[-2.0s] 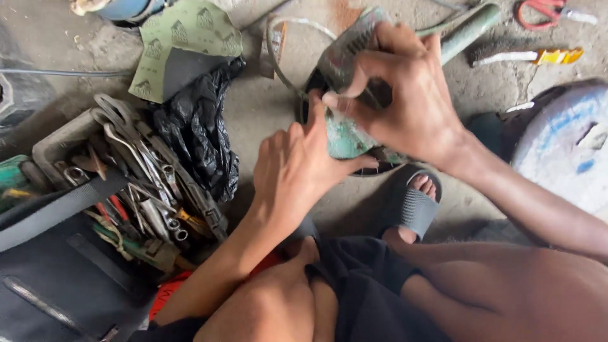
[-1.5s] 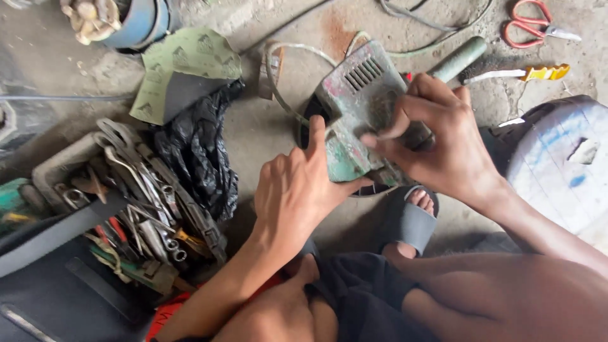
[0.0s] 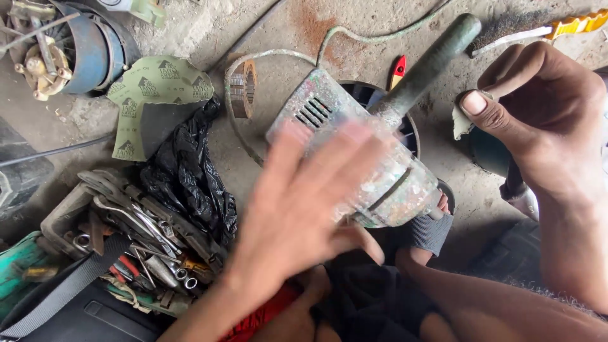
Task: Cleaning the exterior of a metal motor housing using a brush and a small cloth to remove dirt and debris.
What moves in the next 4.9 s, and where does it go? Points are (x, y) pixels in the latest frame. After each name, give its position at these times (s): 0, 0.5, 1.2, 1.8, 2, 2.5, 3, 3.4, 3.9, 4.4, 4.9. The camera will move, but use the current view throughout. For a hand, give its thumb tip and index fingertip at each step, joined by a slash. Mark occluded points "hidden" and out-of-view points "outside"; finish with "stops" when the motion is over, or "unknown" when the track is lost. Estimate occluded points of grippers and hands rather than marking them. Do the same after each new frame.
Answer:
small pale green sandpaper scrap: (462, 119) (456, 128) (444, 133) (444, 132) (445, 131) (420, 143) (428, 140) (353, 135) (332, 142) (336, 156) (331, 127)
left hand: (393, 239)/(377, 130) (360, 205)/(338, 115) (379, 226)/(358, 136) (352, 225)/(329, 147) (337, 229)/(311, 158) (340, 216)/(316, 155) (347, 214)/(323, 146) (315, 211)/(259, 194) (339, 234)/(287, 217) (339, 231)/(286, 211) (340, 231)/(288, 216)
right hand: (467, 105)/(500, 106) (461, 116)/(490, 118) (446, 126)/(468, 120) (446, 125)/(467, 118) (445, 123)/(467, 119) (422, 135)/(431, 121) (429, 136)/(434, 123) (338, 134)/(361, 121) (321, 138)/(358, 141) (327, 134)/(362, 137) (323, 135)/(358, 144)

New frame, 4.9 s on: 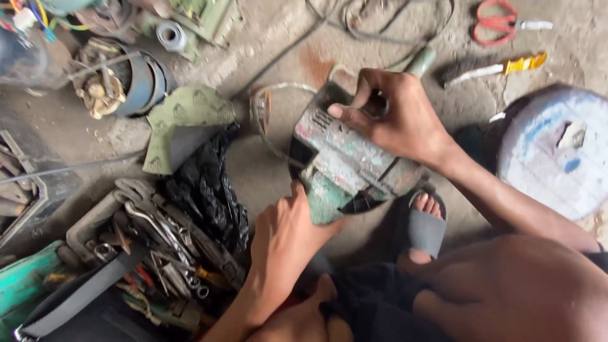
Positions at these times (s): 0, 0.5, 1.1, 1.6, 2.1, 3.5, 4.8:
worn green metal power drill: (351, 155) (356, 155) (356, 157) (351, 172) (343, 170) (342, 167) (364, 164)
small pale green sandpaper scrap: (342, 121) (391, 102) (345, 123) (336, 151) (333, 155) (333, 155) (353, 146)
left hand: (345, 220)/(299, 206) (346, 223)/(297, 209) (346, 226)/(301, 212) (351, 235)/(309, 210) (338, 232)/(303, 201) (330, 223)/(301, 207) (342, 222)/(310, 227)
right hand: (335, 128)/(364, 134) (378, 90)/(397, 90) (338, 133)/(366, 135) (328, 143)/(353, 137) (322, 148)/(350, 141) (321, 148)/(347, 144) (341, 141)/(365, 137)

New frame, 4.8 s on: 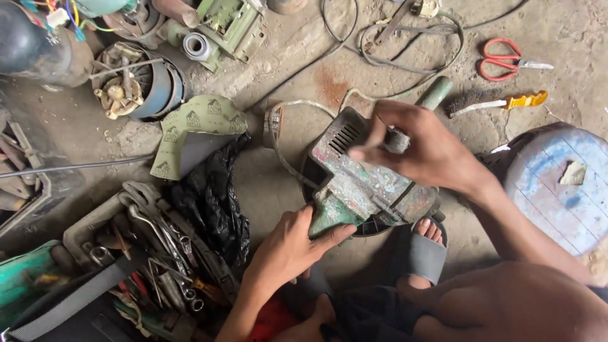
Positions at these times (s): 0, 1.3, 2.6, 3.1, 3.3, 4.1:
small pale green sandpaper scrap: (365, 163) (353, 147) (346, 149) (364, 160) (350, 152) (365, 159)
right hand: (354, 158)/(376, 156) (348, 139)/(368, 138) (341, 144)/(366, 145) (350, 151)/(374, 151) (343, 149)/(367, 146) (352, 149)/(381, 148)

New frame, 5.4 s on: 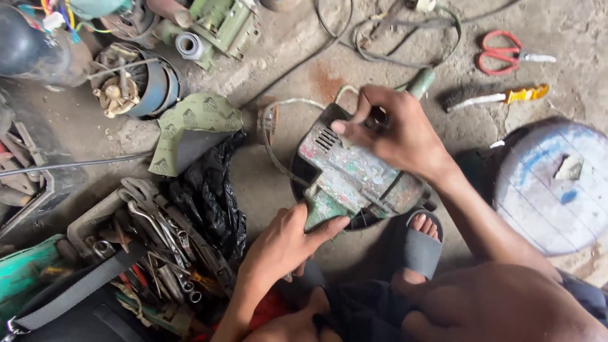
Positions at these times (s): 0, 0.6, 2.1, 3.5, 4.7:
small pale green sandpaper scrap: (346, 137) (339, 135) (334, 118) stops
left hand: (341, 228)/(308, 242) (342, 223)/(310, 236) (336, 215)/(312, 223) (337, 215)/(313, 221) (345, 224)/(310, 237)
right hand: (338, 136)/(367, 136) (335, 134)/(352, 130) (324, 114)/(340, 106) (325, 114)/(341, 108) (327, 114)/(346, 112)

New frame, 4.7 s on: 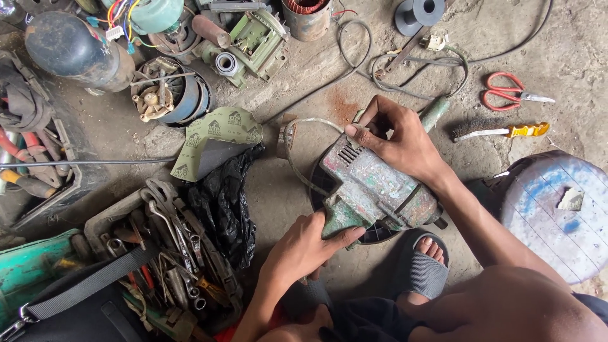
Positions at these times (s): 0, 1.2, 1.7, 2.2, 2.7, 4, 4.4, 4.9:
worn green metal power drill: (376, 184) (377, 183) (374, 187) (371, 183) (367, 186) stops
left hand: (360, 236)/(325, 247) (360, 237)/(325, 246) (364, 256)/(327, 242) (350, 254)/(327, 235) (345, 253)/(336, 241) (353, 248)/(323, 238) stops

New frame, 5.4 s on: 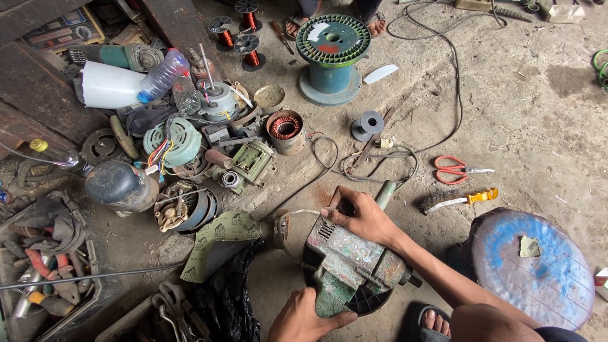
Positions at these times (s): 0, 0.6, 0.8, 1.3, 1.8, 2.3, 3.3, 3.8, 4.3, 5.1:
worn green metal power drill: (351, 255) (345, 249) (347, 252) (345, 254) (339, 255) stops
small pale green sandpaper scrap: (328, 218) (353, 213) (353, 242) (336, 228) (337, 242) (345, 246) (333, 233) (335, 234) (342, 244) (337, 239)
left hand: (355, 318)/(321, 314) (337, 318)/(292, 268) (329, 306)/(293, 266) (337, 308)/(295, 270) (329, 305)/(291, 275) (333, 301)/(287, 265) (332, 300)/(286, 266) stops
right hand: (322, 216)/(340, 215) (349, 212)/(359, 212) (346, 238)/(361, 235) (332, 228)/(351, 224) (332, 242)/(348, 234) (337, 239)/(354, 236) (327, 233)/(344, 228) (329, 232)/(345, 227) (332, 241)/(346, 236) (331, 236)/(345, 229)

